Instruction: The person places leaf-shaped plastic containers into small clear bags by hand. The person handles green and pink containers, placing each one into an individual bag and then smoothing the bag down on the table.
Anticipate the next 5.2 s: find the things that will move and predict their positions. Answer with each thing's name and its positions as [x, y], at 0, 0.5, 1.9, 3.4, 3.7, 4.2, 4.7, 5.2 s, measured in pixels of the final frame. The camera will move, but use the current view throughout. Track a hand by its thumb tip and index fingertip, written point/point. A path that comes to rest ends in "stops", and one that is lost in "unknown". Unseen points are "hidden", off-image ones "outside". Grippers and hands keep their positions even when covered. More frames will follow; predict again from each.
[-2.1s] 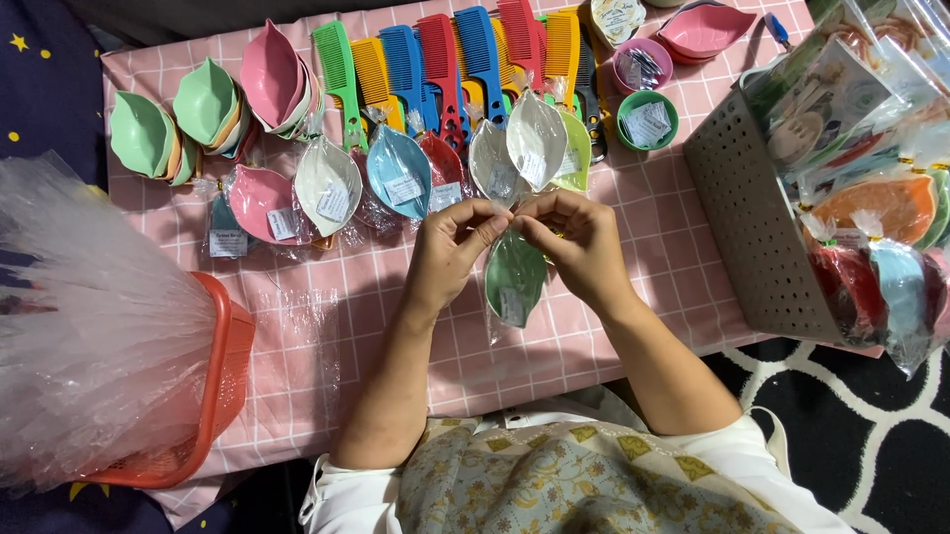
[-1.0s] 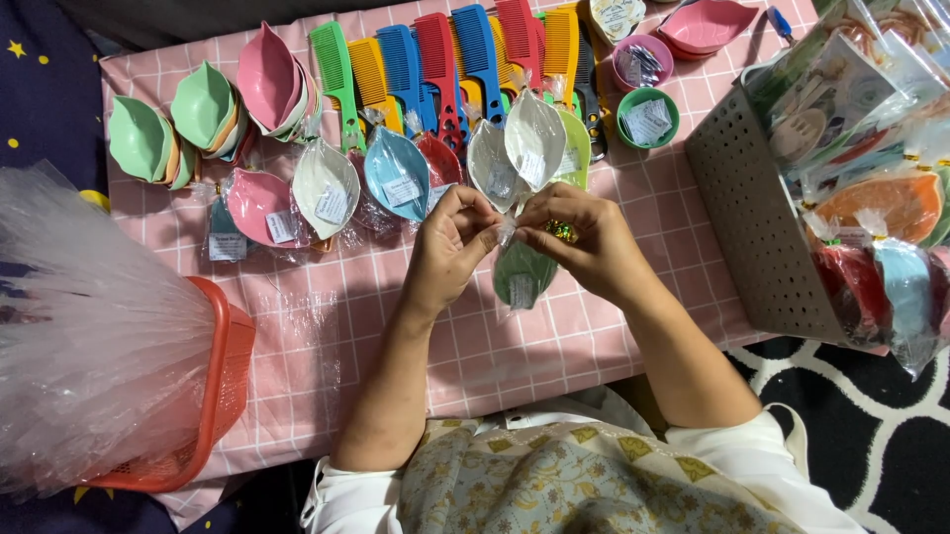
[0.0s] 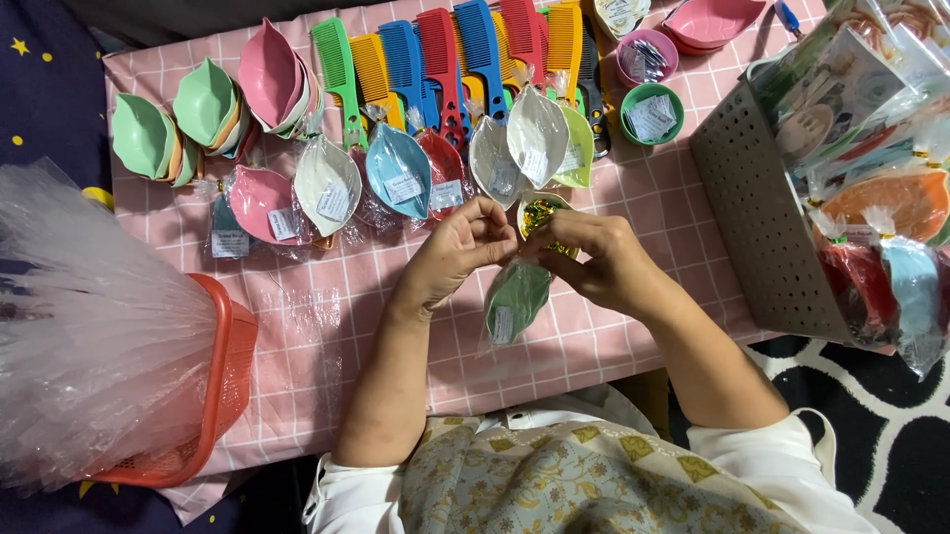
green leaf dish in clear bag: [515, 300] [515, 275] [494, 274] [503, 292] [507, 244] [466, 159] stops
cream leaf dish of shiny twist ties: [543, 220] [543, 220] [543, 220] [543, 220] [543, 220] [543, 220] [535, 233] [627, 209]
left hand: [518, 243]/[506, 220] [526, 246]/[524, 220] [447, 255]/[449, 257] [403, 241]/[414, 255] stops
right hand: [528, 257]/[522, 259] [536, 240]/[532, 232] [467, 369]/[467, 286] [534, 288]/[525, 272] [545, 236]/[536, 224] [501, 163]/[501, 152] [529, 271]/[557, 220] [601, 239]/[642, 209]

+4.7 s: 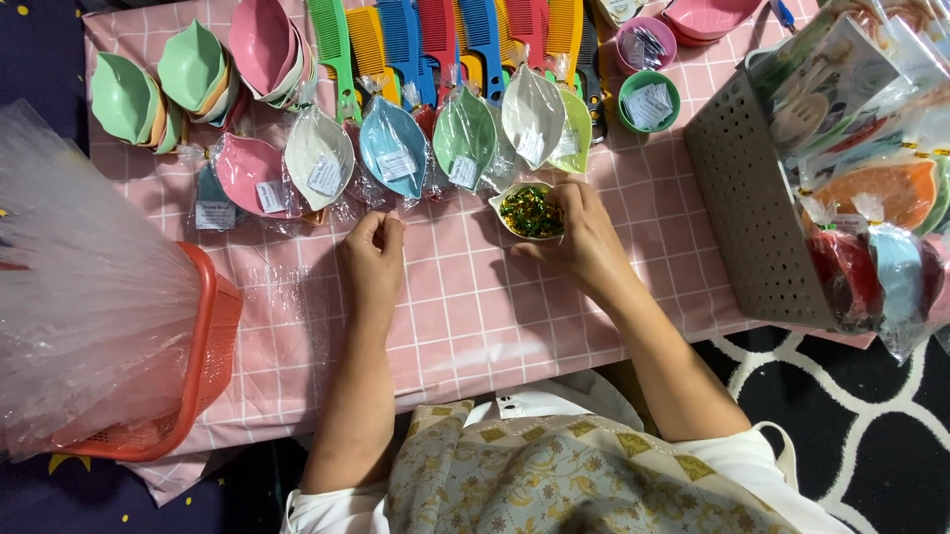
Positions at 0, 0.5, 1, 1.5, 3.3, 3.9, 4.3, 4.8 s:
cream leaf dish of shiny twist ties: [530, 211] [622, 192] [658, 171] stops
small clear plastic bag: hidden hidden hidden hidden hidden hidden [108, 388] [99, 433]
left hand: [391, 215]/[401, 235] [395, 214]/[405, 233] [455, 258]/[455, 244] [451, 374]/[426, 328] [270, 454]/[286, 463] [142, 387]/[118, 413] [110, 416]/[83, 406] [50, 470]/[26, 488]
right hand: [521, 253]/[551, 202] [593, 223]/[635, 195] [545, 245]/[576, 199] [647, 325]/[683, 282] [694, 360]/[708, 367] [624, 418]/[615, 416] [604, 347]/[591, 350] [606, 314]/[588, 318]

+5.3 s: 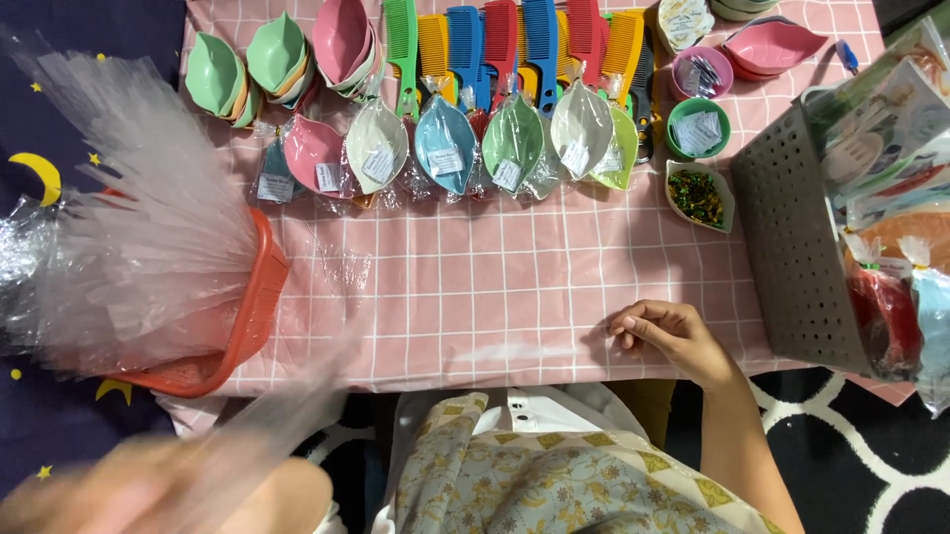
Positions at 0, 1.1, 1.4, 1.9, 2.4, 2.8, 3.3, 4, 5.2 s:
small clear plastic bag: [275, 423] [490, 262] [492, 267] [507, 280] [510, 286] [513, 287] [506, 287] [488, 317] [544, 293]
pink leaf dish: [775, 43] [781, 36] [787, 19] [622, 244] [615, 281] [606, 219] [538, 204] [525, 273] [548, 269]
left hand: [223, 402]/[239, 398] [457, 218]/[469, 206] [457, 219]/[471, 208] [462, 218]/[477, 211] [476, 224]/[490, 220] [483, 228]/[496, 225] [486, 229]/[495, 221] [510, 275]/[503, 226] [526, 255]/[540, 259]
right hand: [623, 320]/[609, 327] [744, 72]/[754, 63] [762, 60]/[757, 64] [605, 267]/[603, 253] [616, 243]/[613, 226] [626, 199]/[621, 180] [567, 171]/[564, 153] [547, 239]/[546, 234] [580, 223]/[571, 225]

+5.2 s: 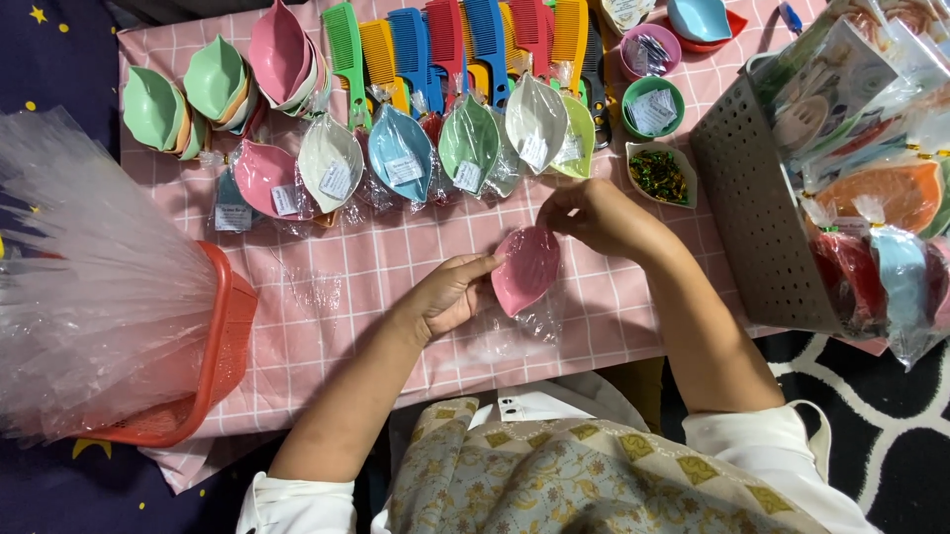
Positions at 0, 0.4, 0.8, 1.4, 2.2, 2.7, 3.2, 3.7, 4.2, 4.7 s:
small clear plastic bag: [522, 294] [520, 284] [518, 281] [521, 287] [520, 276] [516, 230] [524, 209] [527, 223] [534, 243] [542, 250]
pink leaf dish: [524, 268] [523, 259] [521, 256] [526, 263] [520, 274] [515, 237] [524, 219] [527, 234] [539, 256] [546, 261]
small white paper label: hidden hidden [661, 105] [544, 216] [512, 274] [506, 237] [517, 227] [521, 251] [528, 268] [531, 269]
left hand: [500, 257]/[515, 259] [497, 250]/[515, 249] [493, 245]/[510, 241] [498, 245]/[516, 245] [495, 243]/[512, 235] [496, 208]/[507, 190] [477, 174]/[489, 159] [491, 189]/[496, 181] [509, 211]/[508, 198] [516, 223]/[517, 208]
right hand: [550, 220]/[542, 222] [669, 107]/[676, 103] [676, 111]/[674, 112] [560, 197]/[550, 198] [532, 228]/[528, 214] [548, 187]/[551, 158] [556, 176]/[554, 167] [565, 176]/[558, 172] [534, 207]/[539, 194] [536, 215]/[544, 202]

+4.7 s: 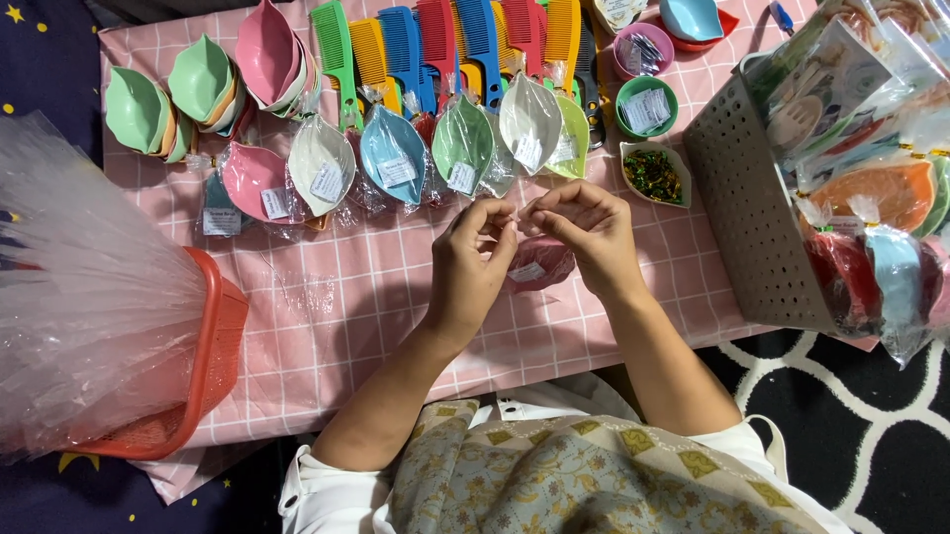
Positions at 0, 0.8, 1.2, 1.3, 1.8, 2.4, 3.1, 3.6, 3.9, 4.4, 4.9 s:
small clear plastic bag: [536, 252] [547, 264] [545, 270] [545, 272] [542, 274] [541, 265] [530, 271] [534, 285] [536, 286] [535, 289] [539, 299]
pink leaf dish: [540, 263] [551, 273] [547, 276] [545, 278] [545, 281] [544, 268] [532, 278] [536, 292] [537, 293] [536, 297] [539, 302]
small white paper label: [525, 271] [535, 279] [532, 285] [530, 287] [534, 293] [524, 291] [512, 289] [519, 303] hidden hidden hidden
left hand: [509, 225]/[511, 210] [521, 252]/[520, 237] [530, 239]/[537, 225] [533, 242]/[540, 230] [527, 246]/[534, 248] [524, 268]/[518, 241] [507, 241]/[508, 238] [510, 250]/[511, 247] [518, 259]/[514, 250] [515, 256]/[511, 257] [523, 257]/[517, 261]
right hand: [529, 217]/[537, 204] [552, 224]/[540, 223] [547, 224]/[539, 238] [543, 225]/[538, 240] [544, 252]/[540, 243] [539, 251]/[537, 223] [523, 257]/[521, 226] [519, 251]/[515, 246] [528, 243]/[513, 241] [534, 258]/[527, 252] [537, 258]/[524, 261]

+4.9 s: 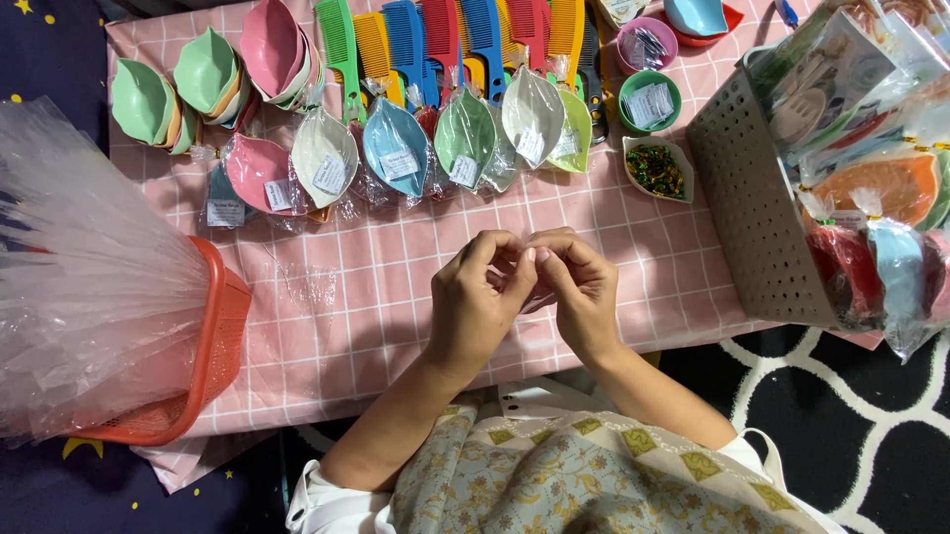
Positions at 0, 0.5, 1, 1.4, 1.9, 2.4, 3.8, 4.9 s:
small clear plastic bag: [539, 291] [533, 294] [531, 297] [523, 305] [521, 284] [517, 297] [515, 269] [530, 269]
pink leaf dish: [539, 294] [533, 298] [531, 301] [523, 310] [521, 290] [517, 300] [518, 272] [535, 271]
left hand: [523, 249]/[517, 253] [517, 249]/[514, 250] [515, 249]/[517, 251] [522, 259]/[515, 256] [513, 252]/[515, 252] [520, 261]/[542, 242] [497, 245]/[499, 236] [493, 248]/[495, 242]
right hand: [537, 250]/[525, 253] [540, 251]/[538, 253] [534, 255]/[529, 261] [527, 260]/[522, 263] [523, 258]/[524, 243] [529, 256]/[525, 248] [511, 317]/[524, 255] [494, 337]/[507, 265]

